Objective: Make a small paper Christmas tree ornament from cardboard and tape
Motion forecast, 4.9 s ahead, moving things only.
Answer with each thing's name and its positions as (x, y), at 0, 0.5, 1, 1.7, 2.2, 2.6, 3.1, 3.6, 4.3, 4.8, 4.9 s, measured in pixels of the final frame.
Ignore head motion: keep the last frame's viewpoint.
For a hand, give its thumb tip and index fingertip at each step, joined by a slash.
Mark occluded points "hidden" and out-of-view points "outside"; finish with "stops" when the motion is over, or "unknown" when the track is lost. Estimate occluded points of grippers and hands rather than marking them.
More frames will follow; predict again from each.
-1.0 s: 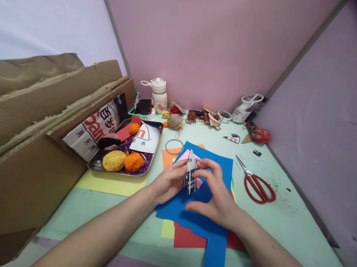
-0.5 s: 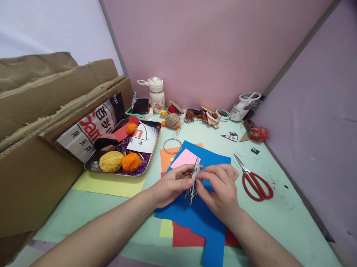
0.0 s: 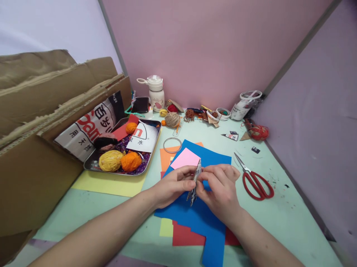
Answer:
cardboard tree cutout with white tape strips: (195, 183) (193, 177) (190, 175) (185, 167) (185, 169) (188, 172) (189, 174) (191, 176) (178, 159) (187, 170) (188, 171)
left hand: (196, 184)/(203, 168) (191, 173)/(200, 163) (187, 167)/(198, 162) (178, 155)/(191, 154) (179, 156)/(193, 156) (183, 160)/(196, 161) (183, 161)/(197, 164) (189, 171)/(198, 162) (169, 147)/(187, 147) (196, 185)/(188, 151) (197, 185)/(191, 153)
right hand: (200, 178)/(201, 181) (202, 177)/(203, 181) (201, 177)/(196, 167) (277, 147)/(272, 138) (197, 187)/(200, 167) (190, 193)/(194, 170) (189, 196)/(198, 180) (202, 174)/(200, 172) (257, 154)/(255, 154) (210, 171)/(207, 154) (203, 177)/(201, 156)

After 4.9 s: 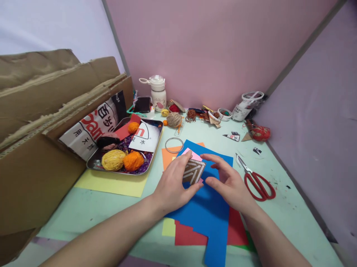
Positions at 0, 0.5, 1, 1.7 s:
cardboard tree cutout with white tape strips: (191, 171) (195, 177) (204, 209) (196, 200)
left hand: (199, 185)/(193, 153) (204, 194)/(195, 155) (193, 175)/(210, 193) (187, 181)/(214, 185)
right hand: (205, 178)/(204, 157) (208, 173)/(202, 161) (224, 187)/(205, 178) (217, 180)/(200, 164)

